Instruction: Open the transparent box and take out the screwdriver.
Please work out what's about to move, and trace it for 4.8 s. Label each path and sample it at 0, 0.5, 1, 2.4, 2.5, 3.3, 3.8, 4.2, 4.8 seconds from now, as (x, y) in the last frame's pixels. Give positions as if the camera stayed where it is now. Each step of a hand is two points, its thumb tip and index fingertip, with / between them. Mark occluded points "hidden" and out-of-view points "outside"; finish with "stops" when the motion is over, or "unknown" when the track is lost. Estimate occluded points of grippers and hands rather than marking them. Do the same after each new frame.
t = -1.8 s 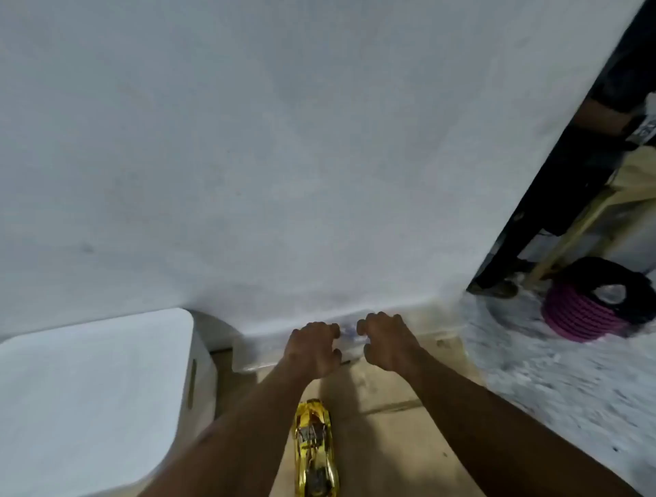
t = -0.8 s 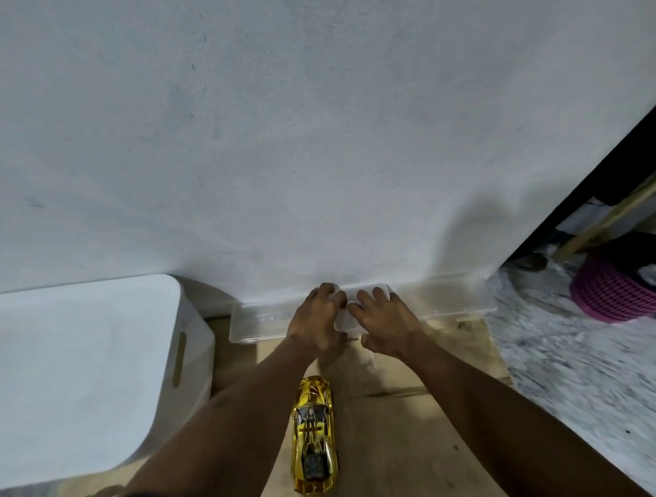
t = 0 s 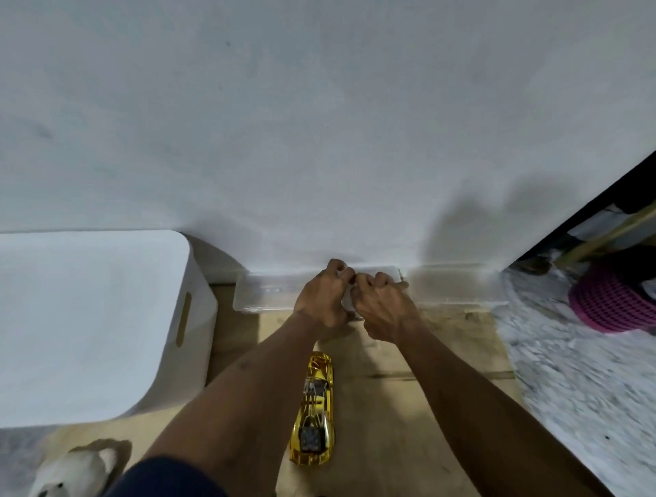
bunch of blue and white batteries: hidden hidden hidden (364, 299) (359, 304) (363, 310) (359, 308) (356, 306) (388, 321)
left hand: (355, 313)/(352, 275) (358, 316)/(350, 280) (357, 315)/(351, 279) (355, 254)/(358, 250) (357, 255)/(358, 250) (353, 251)/(356, 249) (350, 253)/(354, 251) (354, 259)/(358, 255) (350, 312)/(357, 295)
right hand: (377, 319)/(367, 289) (375, 325)/(367, 298) (371, 313)/(358, 288) (372, 301)/(369, 292) (359, 299)/(359, 294) (344, 314)/(350, 313) (341, 314)/(358, 323) (340, 308)/(358, 298) (368, 324)/(366, 297)

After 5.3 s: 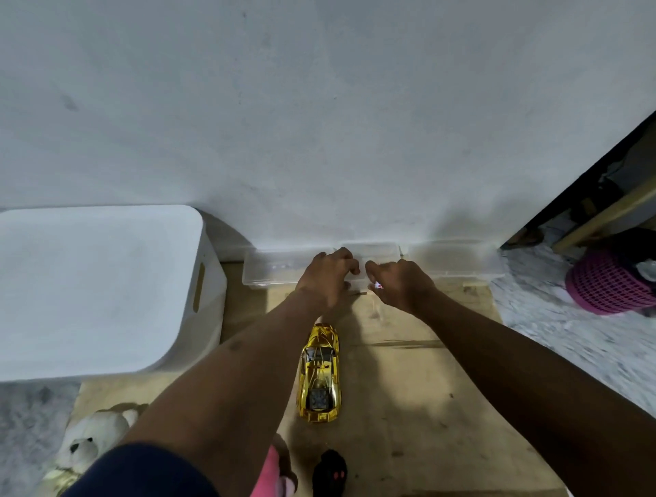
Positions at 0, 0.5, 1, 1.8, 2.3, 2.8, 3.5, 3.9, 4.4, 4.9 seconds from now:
clear-handled screwdriver: hidden hidden hidden hidden hidden hidden hidden (283, 270) (281, 272) (304, 286)
bunch of blue and white batteries: (377, 285) (383, 295) (379, 335) hidden hidden hidden (388, 338) stops
left hand: (345, 282)/(355, 270) (331, 299)/(340, 276) (298, 318)/(304, 302) (278, 302)/(282, 284) (274, 297)/(275, 263) (269, 298)/(276, 260) (280, 294)/(280, 255) (263, 255)/(268, 238) (261, 244)/(268, 229) (272, 275)/(273, 252)
right hand: (379, 289)/(377, 274) (365, 295)/(383, 293) (362, 323)/(378, 324) (353, 321)/(364, 317) (312, 284)/(306, 261) (314, 284)/(308, 263) (320, 285)/(308, 256) (302, 283)/(305, 272) (288, 271)/(290, 267) (313, 287)/(309, 283)

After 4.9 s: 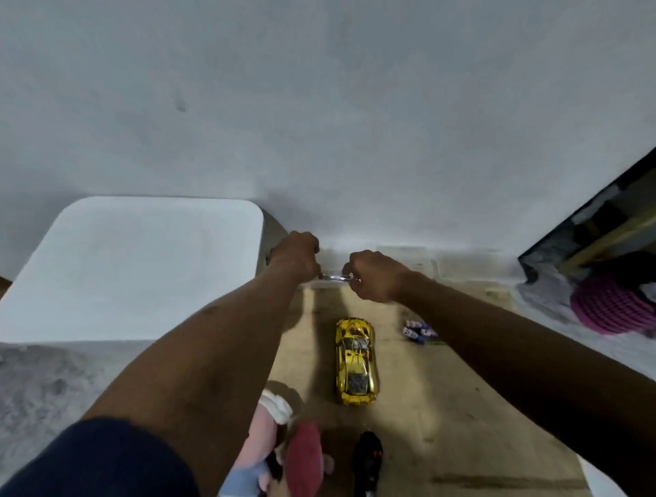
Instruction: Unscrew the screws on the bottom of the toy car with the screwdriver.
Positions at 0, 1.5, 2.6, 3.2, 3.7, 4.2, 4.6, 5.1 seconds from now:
gold toy car: (356, 361) (344, 351) (343, 319) (348, 319) (352, 318) (342, 313) (338, 309) (335, 308)
clear-handled screwdriver: (346, 279) (390, 281) (362, 226) (354, 231) (349, 237) (337, 237) (333, 231) (330, 231)
long transparent box: (332, 270) (314, 293) (314, 293) hidden hidden hidden hidden hidden
left hand: (315, 269)/(316, 248) (348, 316)/(358, 304) (333, 299)/(346, 284) (332, 299)/(342, 284) (334, 298)/(343, 284) (323, 297)/(333, 278) (320, 292)/(330, 274) (317, 292)/(326, 273)
right hand: (353, 280)/(348, 277) (385, 275)/(383, 273) (365, 224)/(374, 170) (355, 233)/(358, 178) (337, 221)/(354, 184) (331, 213)/(339, 185) (327, 214)/(331, 178) (335, 212)/(325, 178)

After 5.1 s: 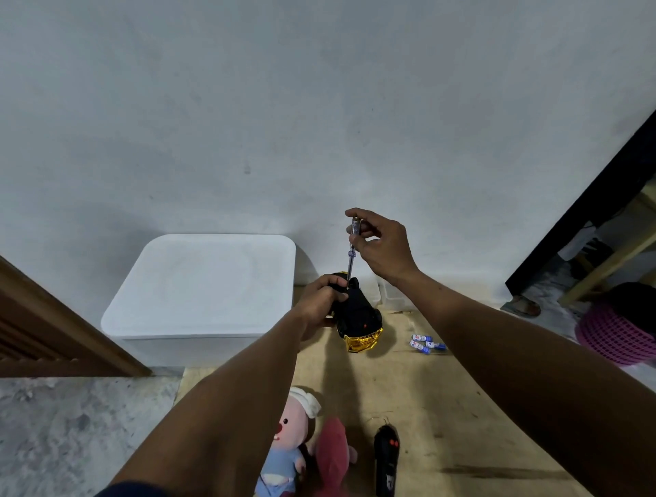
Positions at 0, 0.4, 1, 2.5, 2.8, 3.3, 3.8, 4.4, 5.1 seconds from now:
gold toy car: (356, 314) (355, 313) (361, 316) (356, 303) (358, 303) (357, 303) (352, 302) (353, 300) (346, 298)
clear-handled screwdriver: (353, 251) (353, 252) (355, 254) (356, 239) (356, 239) (356, 240) (351, 244) stops
left hand: (341, 301)/(348, 286) (341, 301)/(347, 285) (346, 304)/(353, 288) (340, 289)/(348, 277) (341, 290)/(349, 277) (343, 291)/(350, 276) (340, 291)/(345, 275) (341, 291)/(344, 275) (334, 290)/(339, 273)
right hand: (355, 238)/(347, 216) (355, 239)/(352, 216) (358, 241)/(355, 218) (351, 235)/(357, 201) (352, 234)/(357, 199) (355, 235)/(356, 201) (347, 240)/(357, 207) (345, 246)/(352, 222) (348, 244)/(353, 219)

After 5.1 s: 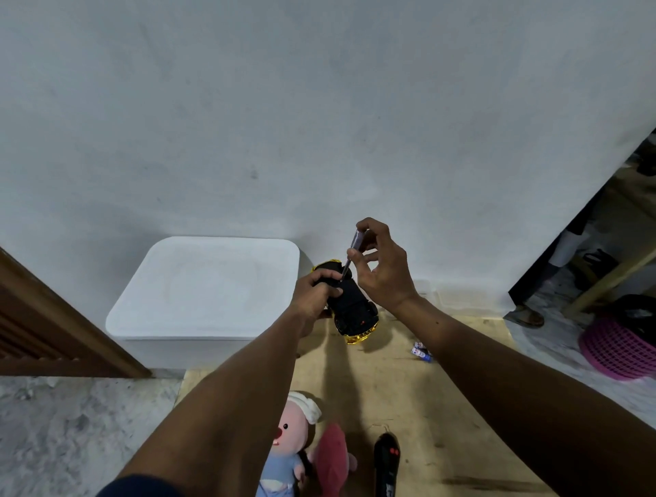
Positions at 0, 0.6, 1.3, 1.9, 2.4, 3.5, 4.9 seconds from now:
right hand: (352, 250)/(358, 225) (351, 250)/(359, 223) (354, 248)/(361, 224) (349, 243)/(360, 223) (354, 245)/(358, 219) (356, 241)/(356, 212) (357, 238)/(356, 211)

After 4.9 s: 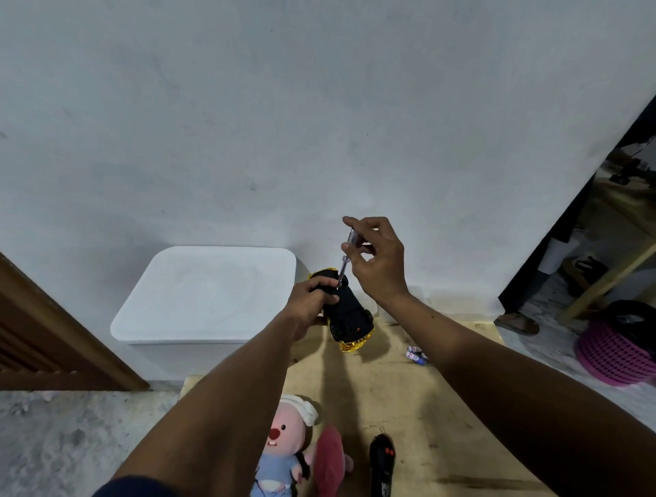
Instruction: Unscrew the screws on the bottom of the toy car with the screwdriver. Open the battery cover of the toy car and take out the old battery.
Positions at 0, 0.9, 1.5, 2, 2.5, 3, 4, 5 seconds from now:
gold toy car: (344, 310) (346, 307) (345, 307) (346, 318) (359, 345) (357, 338) (351, 337) (355, 344)
clear-handled screwdriver: (346, 256) (346, 253) (346, 253) (402, 330) (421, 422) stops
black battery cover: (345, 306) (345, 306) (345, 306) (345, 306) (345, 306) (345, 306) (369, 309) (443, 429)
left hand: (334, 301)/(341, 284) (337, 298)/(340, 282) (335, 298)/(340, 281) (337, 307)/(346, 292) (351, 331)/(360, 317) (341, 317)/(350, 304) (331, 316)/(347, 301) (337, 325)/(352, 308)
right hand: (349, 244)/(347, 219) (343, 242)/(344, 215) (354, 244)/(355, 206) (397, 319)/(401, 297) (415, 418)/(413, 391) (382, 318)/(376, 310) (376, 301)/(372, 299) (401, 341)/(399, 338)

